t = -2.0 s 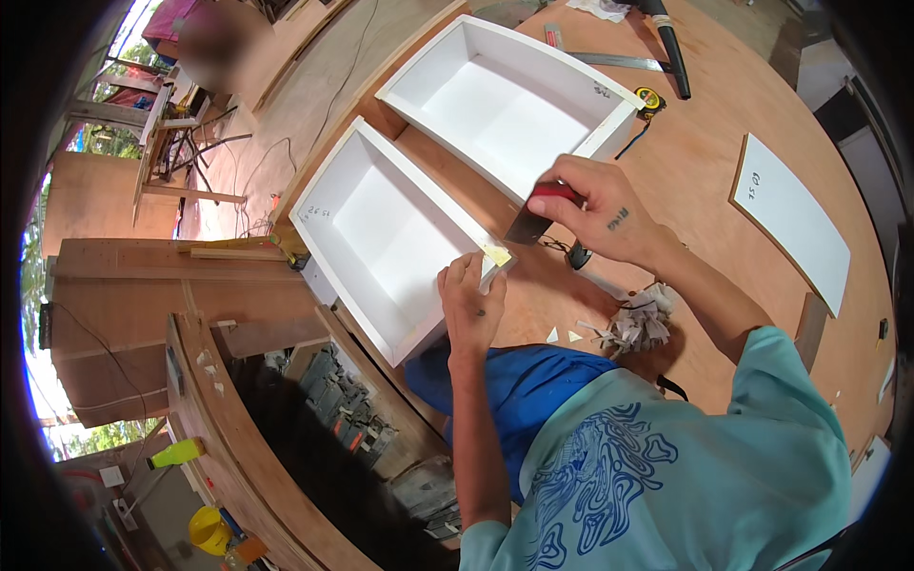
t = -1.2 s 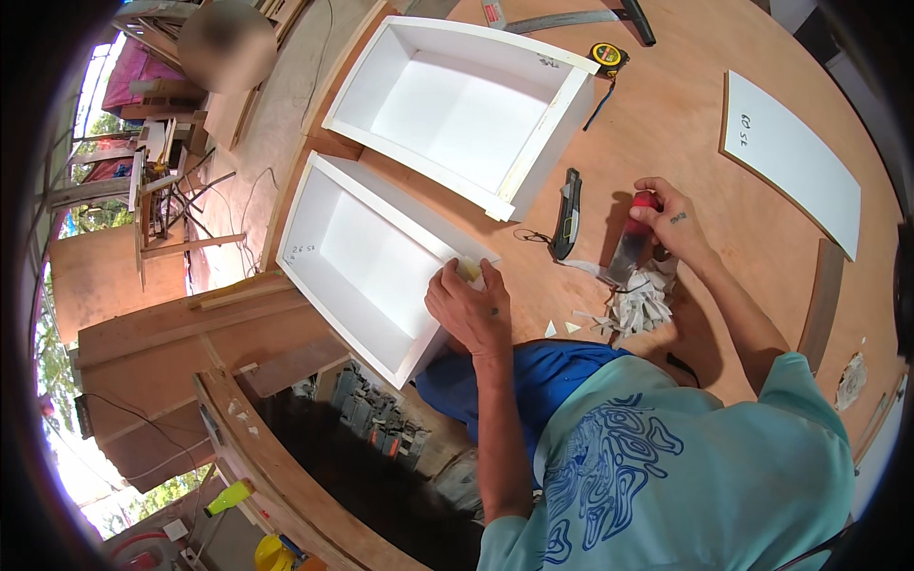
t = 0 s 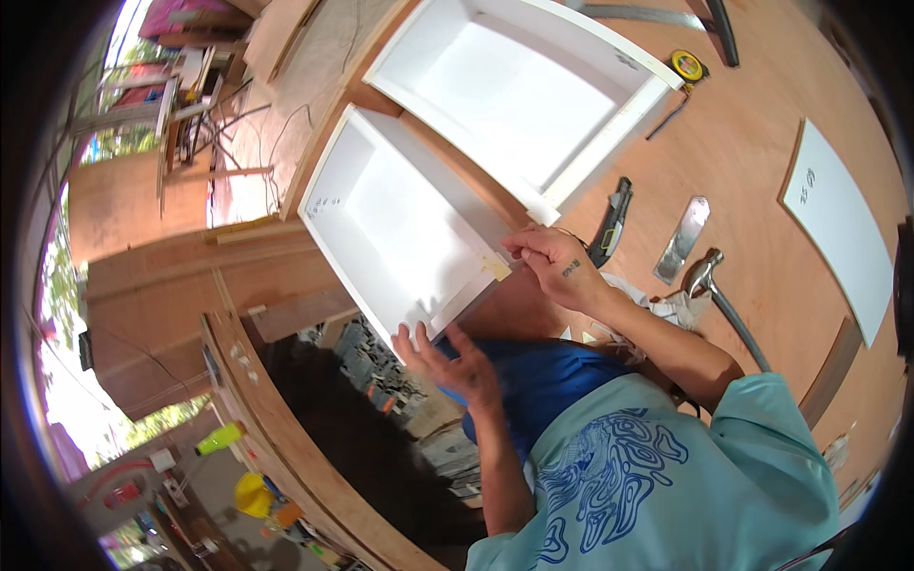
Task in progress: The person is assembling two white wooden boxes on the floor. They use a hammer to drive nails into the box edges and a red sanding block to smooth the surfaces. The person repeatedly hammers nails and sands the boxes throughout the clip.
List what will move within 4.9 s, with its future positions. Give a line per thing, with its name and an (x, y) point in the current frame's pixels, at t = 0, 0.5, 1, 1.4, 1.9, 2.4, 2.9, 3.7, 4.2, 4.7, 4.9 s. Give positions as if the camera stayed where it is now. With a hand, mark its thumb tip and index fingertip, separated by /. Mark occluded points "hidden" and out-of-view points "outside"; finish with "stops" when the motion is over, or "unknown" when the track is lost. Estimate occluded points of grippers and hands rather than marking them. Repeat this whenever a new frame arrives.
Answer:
flat steel blade with red end: (683, 238) (683, 238) (683, 238) (683, 238) (683, 238) (683, 238) (683, 238) (680, 242) (678, 243) (671, 244) (595, 259)
left hand: (446, 329)/(421, 324) (456, 313)/(442, 314) (502, 289)/(477, 276) (507, 266)/(504, 265) (443, 287)/(439, 293) (544, 308)/(531, 301) (464, 340)/(441, 343) (449, 295)/(431, 291) (497, 283)/(471, 267) (498, 285)/(466, 269) (486, 286)/(471, 263)
right hand: (520, 254)/(503, 243) (508, 257)/(489, 254) (529, 218)/(550, 216) (616, 307)/(609, 297) (581, 335)/(558, 316) (589, 334)/(568, 317) (561, 316)/(545, 311) (694, 221)/(688, 207) (705, 235)/(684, 215) (693, 243)/(692, 226) (607, 242)/(596, 221)

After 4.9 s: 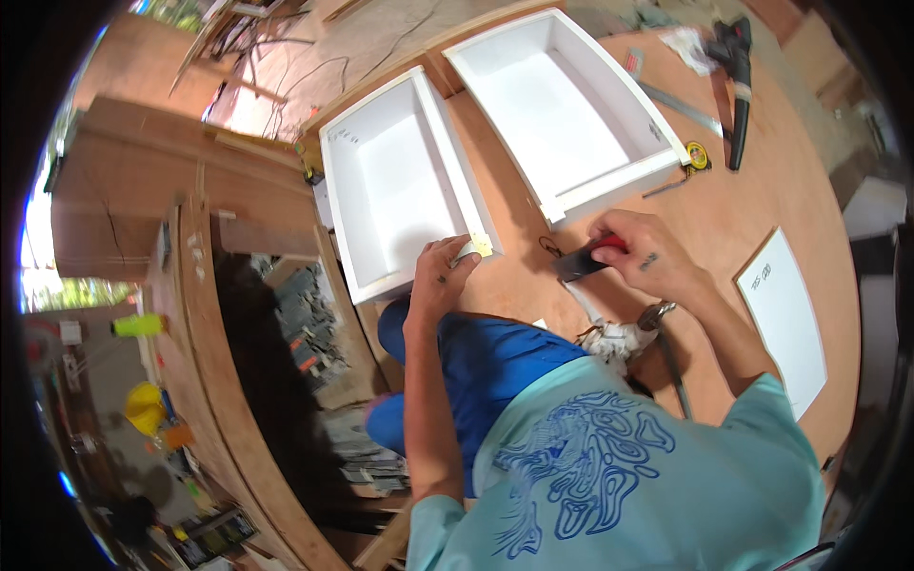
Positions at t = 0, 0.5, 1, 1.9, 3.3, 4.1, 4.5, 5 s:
flat steel blade with red end: (591, 257) (474, 212) (461, 213) (456, 218) (456, 237) (458, 229) (459, 225) (462, 233)
left hand: (478, 260)/(469, 238) (473, 238)/(477, 223) (475, 237)/(484, 228) (473, 240)/(483, 228) (480, 237)/(473, 219) (473, 238)/(468, 235) (480, 261)/(471, 241) (484, 264)/(469, 251)
right hand: (601, 250)/(599, 231) (480, 196)/(479, 177) (449, 190)/(461, 184) (444, 197)/(455, 191) (441, 206)/(457, 205) (436, 214)/(455, 214) (457, 202)/(468, 198) (491, 220)/(478, 212)

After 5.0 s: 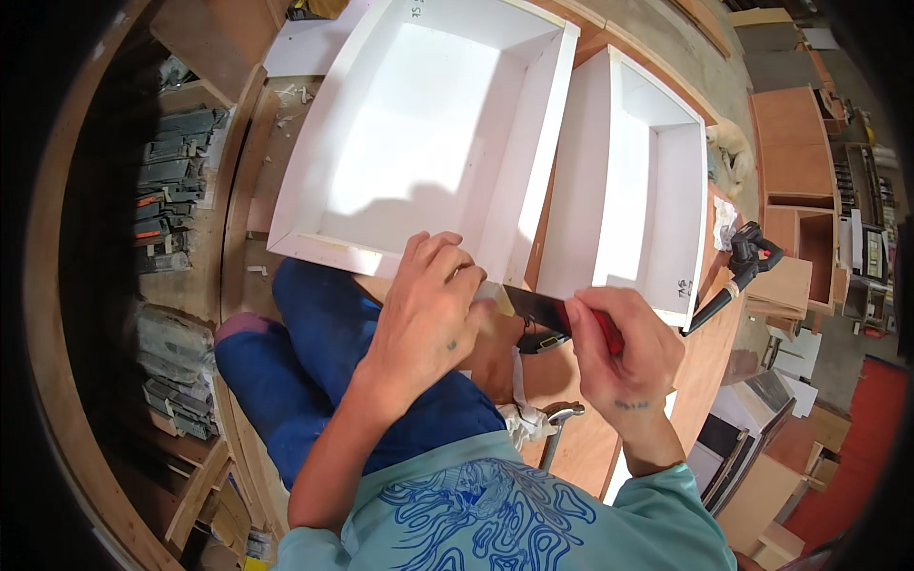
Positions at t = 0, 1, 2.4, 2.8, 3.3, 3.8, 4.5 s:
flat steel blade with red end: (563, 318) (557, 337) (526, 265) (514, 243) (510, 249) (525, 256) (534, 259)
left hand: (483, 307)/(477, 279) (505, 324)/(479, 303) (473, 264)/(478, 253) (472, 253)/(463, 238) (474, 256)/(472, 245) (476, 247)/(481, 222) (578, 302)/(571, 277)
right hand: (576, 307)/(584, 298) (532, 339)/(537, 308) (517, 267)/(529, 282) (500, 255)/(519, 266) (501, 259)/(515, 267) (510, 264)/(524, 277) (510, 267)/(503, 267)

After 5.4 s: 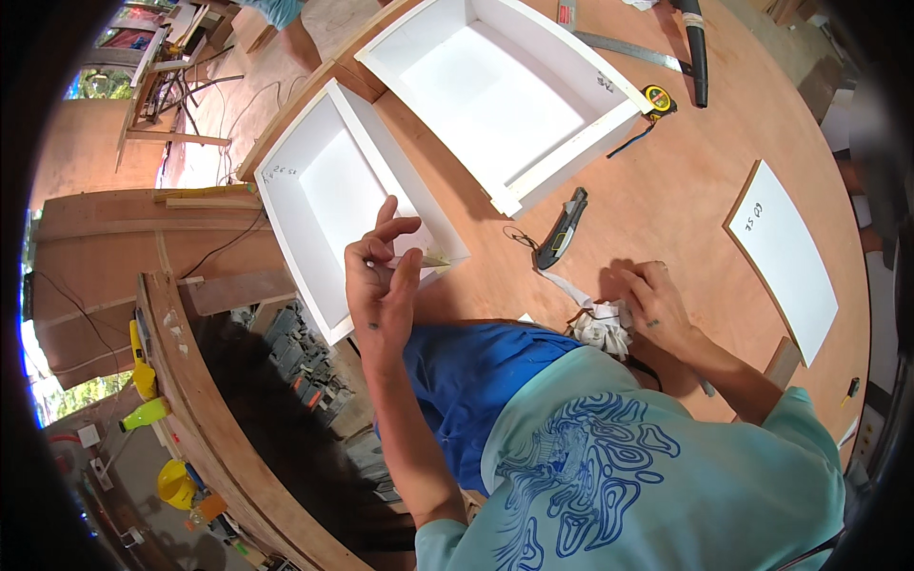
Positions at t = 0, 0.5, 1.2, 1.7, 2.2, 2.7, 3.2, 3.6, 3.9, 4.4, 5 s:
flat steel blade with red end: (410, 263) (401, 270) (402, 266) (407, 265) (407, 265) (403, 264) (406, 271) (405, 267) (431, 264) (446, 260) (446, 257)
left hand: (413, 250)/(390, 255) (405, 264)/(380, 275) (418, 268)/(380, 274) (428, 271)/(386, 276) (425, 270)/(387, 276) (417, 268)/(381, 275) (424, 277)/(382, 278) (436, 275)/(395, 282) (473, 251)/(430, 242) (476, 195)/(438, 234) (461, 209)/(439, 238)
right hand: (630, 295)/(622, 268) (482, 291)/(479, 281) (464, 281)/(461, 272) (476, 281)/(471, 271) (478, 294)/(475, 280) (468, 288)/(460, 270) (463, 297)/(460, 274) (454, 295)/(442, 267) (475, 293)/(459, 270) (507, 277)/(491, 258) (511, 271)/(495, 254)

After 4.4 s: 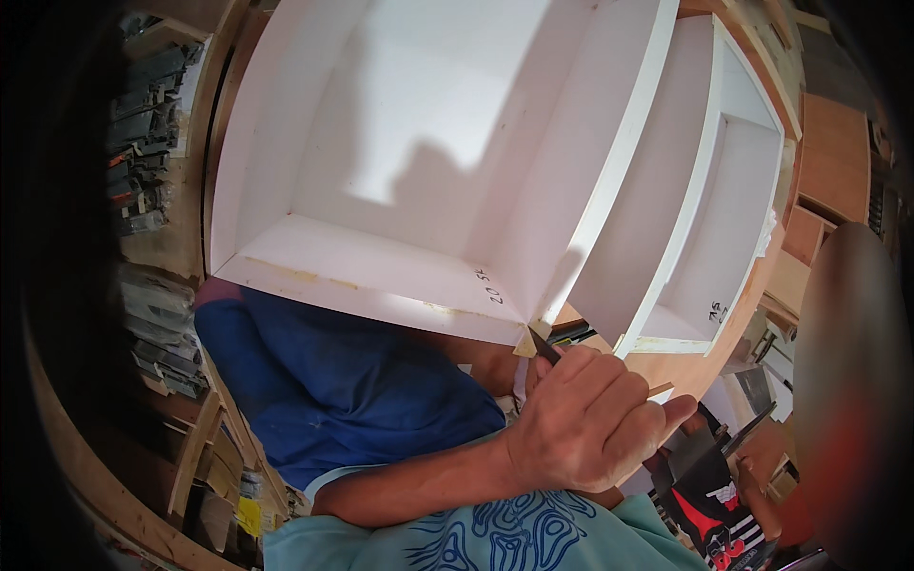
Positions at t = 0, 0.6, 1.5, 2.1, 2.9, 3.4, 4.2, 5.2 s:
flat steel blade with red end: (554, 358) (555, 352) (619, 378) (619, 372) (582, 383) (599, 394) stops
left hand: (681, 404)/(645, 420) (653, 382)/(635, 415) (656, 344)/(624, 386) (649, 338)/(618, 369) (682, 397)/(635, 415) (696, 408)/(651, 414) (698, 411)/(649, 418) (690, 411)/(639, 413)
right hand: (527, 362)/(539, 338) (536, 360)/(546, 338) (543, 343)/(550, 327) (546, 376)/(561, 358) (553, 357)/(565, 347) stops

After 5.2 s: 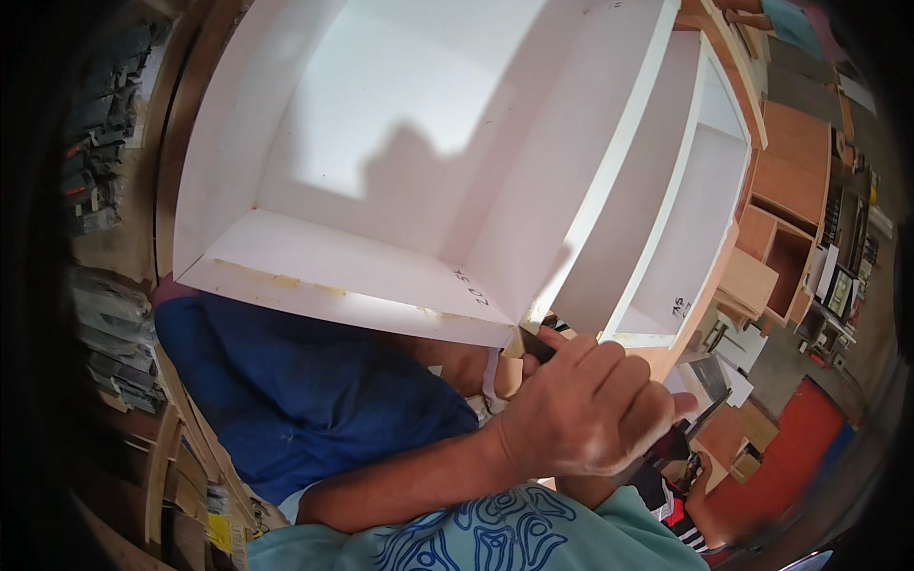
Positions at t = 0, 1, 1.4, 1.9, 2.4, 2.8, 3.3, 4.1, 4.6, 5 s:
flat steel blade with red end: (588, 385) (626, 329) (619, 325) (605, 338) (590, 347) (589, 359) (581, 365) (576, 352) (581, 358) (582, 361)
steel claw hammer: (509, 431) (509, 431) (509, 431) (509, 431) (509, 431) (509, 431) (510, 436) (686, 540) (690, 557) (701, 556)
left hand: (673, 401)/(631, 406) (649, 369)/(636, 287) (645, 360)/(630, 292) (619, 364)/(624, 309) (604, 364)/(618, 321) (599, 373)/(622, 333) (599, 371)/(623, 335) (583, 366)/(609, 323) (584, 364)/(615, 335) (584, 369)/(614, 339)
right hand: (522, 355)/(533, 347) (527, 301)/(533, 307) (544, 328)/(540, 307) (488, 368)/(487, 354) (488, 366)/(488, 352) (498, 368)/(496, 356) (512, 403)/(532, 388) (652, 511)/(698, 470) (663, 498)/(722, 466) (671, 497)/(732, 467)

